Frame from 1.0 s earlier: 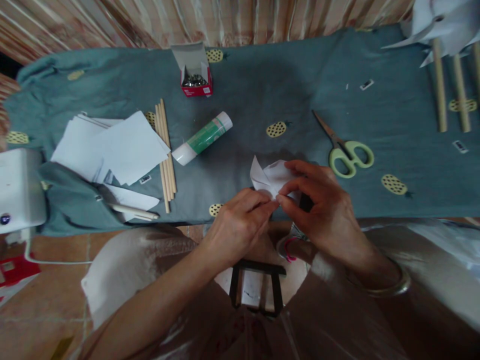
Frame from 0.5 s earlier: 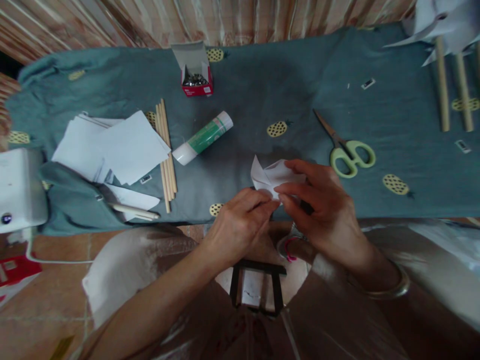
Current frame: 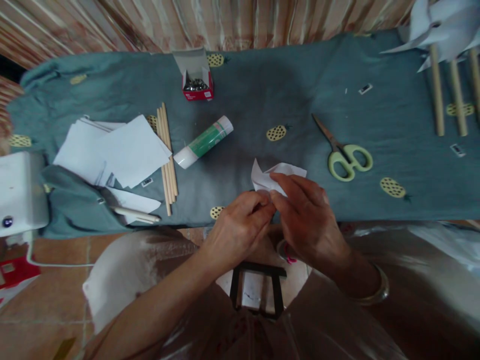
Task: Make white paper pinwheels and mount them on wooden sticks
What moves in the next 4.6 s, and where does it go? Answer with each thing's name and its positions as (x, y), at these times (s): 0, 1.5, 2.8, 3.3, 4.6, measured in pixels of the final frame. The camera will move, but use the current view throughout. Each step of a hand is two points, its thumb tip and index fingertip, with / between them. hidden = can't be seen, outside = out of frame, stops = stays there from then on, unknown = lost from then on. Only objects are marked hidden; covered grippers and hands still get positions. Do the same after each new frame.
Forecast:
left hand: (272, 216)/(277, 212) (268, 209)/(272, 199) (264, 197)/(271, 194) (265, 195)/(271, 190) (287, 220)/(287, 209)
right hand: (277, 206)/(262, 196) (307, 187)/(304, 173) (309, 193)/(304, 183) (309, 194)/(307, 182) (325, 190)/(319, 170)

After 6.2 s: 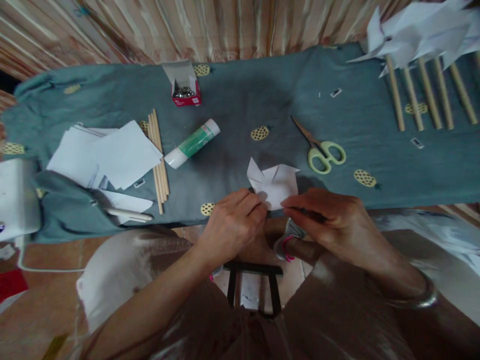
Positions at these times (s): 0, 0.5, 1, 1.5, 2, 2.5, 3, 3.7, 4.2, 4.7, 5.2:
left hand: (267, 213)/(266, 212) (268, 216)/(277, 207) (265, 211)/(274, 206) (265, 212)/(276, 206) (266, 211)/(275, 207) (265, 210)/(275, 206) (266, 210)/(274, 208) (268, 212)/(270, 210) (257, 204)/(263, 200) (256, 198)/(264, 193) (261, 204)/(268, 199)
right hand: (290, 209)/(281, 210) (278, 199)/(276, 205) (283, 200)/(278, 202) (280, 196)/(276, 205) (278, 197)/(276, 203) (278, 197)/(275, 202) (279, 201)/(270, 205) (274, 208)/(261, 196) (303, 187)/(290, 176) (298, 185)/(285, 181) (287, 193)/(280, 194)

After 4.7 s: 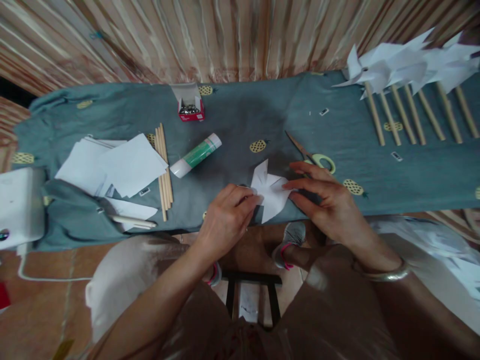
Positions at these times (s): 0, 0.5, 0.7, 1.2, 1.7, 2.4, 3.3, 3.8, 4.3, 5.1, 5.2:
white paper pinwheel: (269, 190) (265, 193) (264, 193) (262, 192) (262, 192) (262, 193) (262, 193) (256, 194) (256, 193) (253, 160) (252, 161)
left hand: (256, 205)/(263, 201) (261, 211)/(267, 206) (262, 212)/(267, 207) (263, 213)/(267, 208) (263, 213)/(268, 208) (264, 215)/(270, 209) (254, 206)/(263, 200) (229, 221)/(237, 211) (240, 204)/(245, 206) (258, 167)/(250, 152) (256, 166)/(249, 151)
right hand: (293, 193)/(282, 190) (284, 201)/(278, 201) (277, 201)/(272, 201) (273, 196)/(269, 200) (273, 194)/(270, 201) (271, 196)/(268, 199) (275, 212)/(256, 200) (274, 206)/(258, 200) (270, 198)/(257, 197) (265, 193)/(252, 163) (264, 194)/(252, 163)

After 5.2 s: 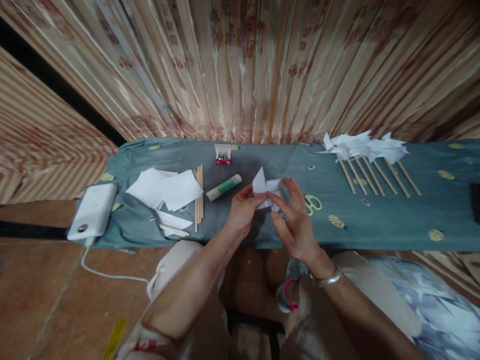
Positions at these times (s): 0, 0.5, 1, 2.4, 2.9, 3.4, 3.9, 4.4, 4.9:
white paper pinwheel: (267, 193) (265, 187) (267, 189) (261, 191) (262, 186) (259, 168) (216, 162) (209, 164) (221, 165)
left hand: (270, 196)/(265, 187) (266, 190)/(261, 183) (268, 191)/(263, 181) (260, 194)/(255, 181) (260, 188)/(252, 176) (260, 169)/(250, 163) (214, 161)/(210, 154) (207, 163)/(204, 158) (217, 164)/(214, 160)
right hand: (274, 214)/(267, 194) (280, 199)/(296, 171) (267, 191)/(279, 175) (260, 194)/(266, 183) (270, 185)/(271, 178) (256, 181)/(257, 182) (218, 158)/(218, 157) (213, 159)/(213, 150) unknown

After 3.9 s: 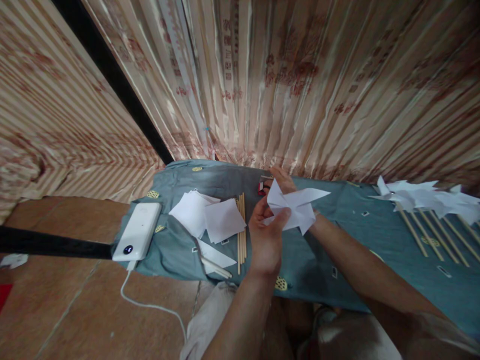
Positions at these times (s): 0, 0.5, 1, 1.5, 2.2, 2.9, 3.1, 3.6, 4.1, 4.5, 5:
white paper pinwheel: (290, 207) (282, 208) (293, 210) (298, 212) (296, 211) (318, 216) (325, 220) (339, 226) stops
small metal thumbtack: hidden hidden hidden hidden hidden hidden (367, 244) (343, 233) stops
left hand: (293, 209)/(279, 195) (284, 209)/(272, 198) (292, 210)/(280, 200) (297, 213)/(284, 201) (297, 211)/(286, 207) (321, 217)/(303, 203) (327, 220)/(308, 204) (344, 229)/(324, 208) (345, 229)/(323, 209) (348, 232)/(324, 210) (349, 232)/(323, 209)
right hand: (264, 188)/(264, 186) (258, 187)/(257, 178) unknown

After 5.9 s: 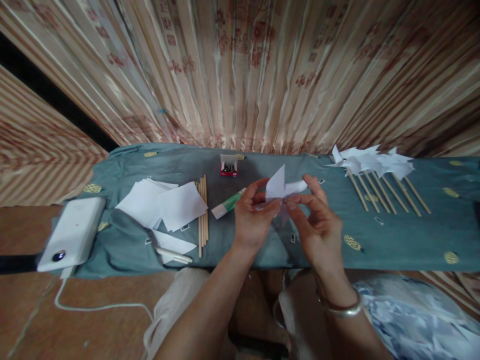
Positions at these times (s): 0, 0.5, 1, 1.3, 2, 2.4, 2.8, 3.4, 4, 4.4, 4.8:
white paper pinwheel: (284, 198) (285, 197) (285, 198) (284, 199) (280, 198) (282, 200) (283, 201) (281, 203) (280, 201) (272, 196) (273, 196)
left hand: (287, 200)/(272, 182) (291, 201)/(274, 183) (290, 199)/(275, 185) (288, 200)/(277, 188) (283, 200)/(273, 187) (286, 201)/(276, 188) (287, 202)/(276, 187) (289, 202)/(278, 188) (285, 202)/(275, 187) (275, 196)/(264, 184) (276, 196)/(266, 186)
right hand: (288, 204)/(287, 205) (289, 202)/(288, 203) (288, 201)/(312, 178) (289, 200)/(306, 179) (295, 202)/(304, 186) (290, 204)/(287, 202) (289, 205)/(287, 202) (291, 207)/(286, 202) (287, 210)/(286, 211) (295, 205)/(295, 204) (297, 200)/(291, 192)

